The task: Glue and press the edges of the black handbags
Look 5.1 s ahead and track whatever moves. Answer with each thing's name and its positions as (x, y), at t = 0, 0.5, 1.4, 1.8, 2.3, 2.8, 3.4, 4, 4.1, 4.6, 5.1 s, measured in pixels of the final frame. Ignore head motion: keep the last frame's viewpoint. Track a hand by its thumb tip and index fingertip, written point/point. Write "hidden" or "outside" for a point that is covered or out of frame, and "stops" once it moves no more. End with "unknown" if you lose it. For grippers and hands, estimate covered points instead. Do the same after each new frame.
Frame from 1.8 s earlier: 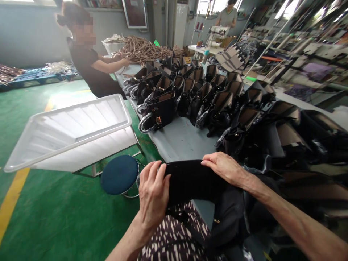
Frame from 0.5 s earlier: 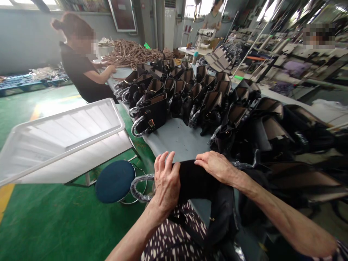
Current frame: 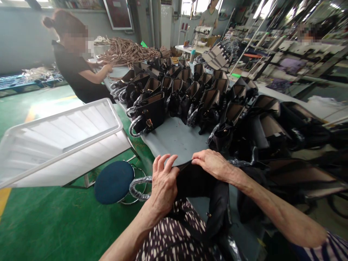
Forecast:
black handbag with wrapped handles: (195, 186) (192, 187) (190, 186) (189, 185) (188, 185) stops
left hand: (174, 172)/(180, 175) (172, 173)/(176, 177) (173, 169)/(177, 171) (173, 169)/(177, 172) (174, 170)/(177, 173) (172, 168)/(173, 170) (170, 166)/(170, 170) (169, 165)/(168, 169) (169, 164)/(168, 168) (169, 164)/(170, 168) (170, 163)/(171, 166)
right hand: (193, 160)/(194, 165) (192, 165)/(188, 162) (191, 164)/(186, 167) (189, 164)/(188, 168) (190, 171)/(189, 176) (190, 161)/(190, 165) (192, 165)/(189, 164) (190, 162)/(190, 166) (190, 162)/(190, 166) (190, 161)/(189, 164) (191, 160)/(191, 166)

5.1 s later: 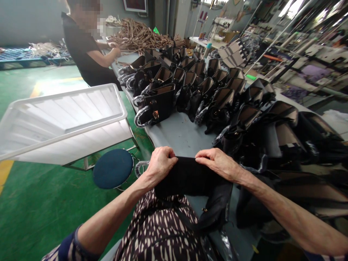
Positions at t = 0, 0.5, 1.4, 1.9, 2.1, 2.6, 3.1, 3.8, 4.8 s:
black handbag with wrapped handles: (190, 181) (191, 181) (202, 183) (200, 185) (201, 185) (201, 188) (198, 190) (198, 192) (193, 185)
left hand: (174, 158)/(175, 162) (174, 158)/(174, 159) (189, 161)/(189, 165) (188, 163)/(189, 166) (189, 164)/(190, 166) (191, 165)/(192, 169) (177, 183)/(176, 165) (179, 169)/(181, 173) (177, 163)/(177, 168)
right hand: (197, 159)/(196, 165) (198, 159)/(197, 164) (206, 155)/(198, 156) (202, 158)/(196, 160) (200, 159)/(195, 161) (192, 164)/(189, 167) (190, 163)/(191, 169) (189, 165)/(190, 170) (188, 160)/(192, 168)

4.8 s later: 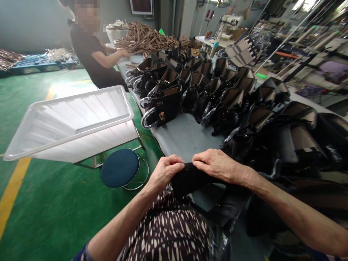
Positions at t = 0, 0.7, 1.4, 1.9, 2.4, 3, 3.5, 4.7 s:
black handbag with wrapped handles: (200, 188) (201, 190) (201, 193) (200, 193) (200, 194) (199, 194) (198, 194) (207, 200)
left hand: (183, 166)/(184, 171) (187, 164)/(189, 168) (181, 171)/(182, 171) (181, 171)/(182, 172) (181, 172)/(184, 174) (180, 171)/(185, 173) (176, 174)/(179, 173) (189, 172)/(191, 179)
right hand: (195, 163)/(199, 171) (191, 164)/(190, 169) (189, 168)/(197, 175) (188, 169)/(195, 176) (186, 166)/(184, 172) (184, 167)/(184, 171) (183, 167)/(184, 172) (192, 171)/(191, 173)

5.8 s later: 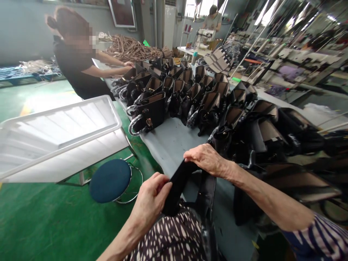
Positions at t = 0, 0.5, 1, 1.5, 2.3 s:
black handbag with wrapped handles: (190, 190) (196, 190) (201, 192) (209, 186) (208, 184)
left hand: (173, 180)/(172, 184) (187, 167)/(185, 174) (195, 163)/(192, 169) (188, 159)/(187, 170) (189, 161)/(189, 166)
right hand: (186, 159)/(186, 162) (213, 158)/(210, 151) (206, 160)/(203, 158) (199, 152)/(195, 149) (204, 153)/(205, 160)

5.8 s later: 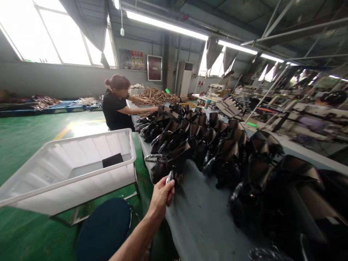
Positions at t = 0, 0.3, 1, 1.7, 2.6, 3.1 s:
black handbag with gold clasp: (171, 163) (190, 195) (222, 237) (229, 231) (215, 236) (213, 234)
left hand: (176, 180)/(176, 181) (205, 220)/(206, 213) unknown

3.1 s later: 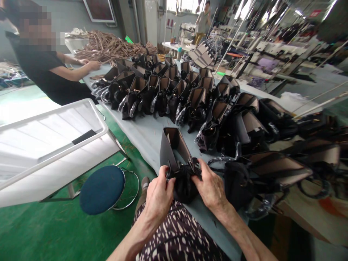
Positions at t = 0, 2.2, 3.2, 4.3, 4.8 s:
left hand: (171, 178)/(170, 171) (179, 196)/(176, 198) (179, 193)/(179, 184) (175, 180)/(173, 179) (175, 179)/(174, 177)

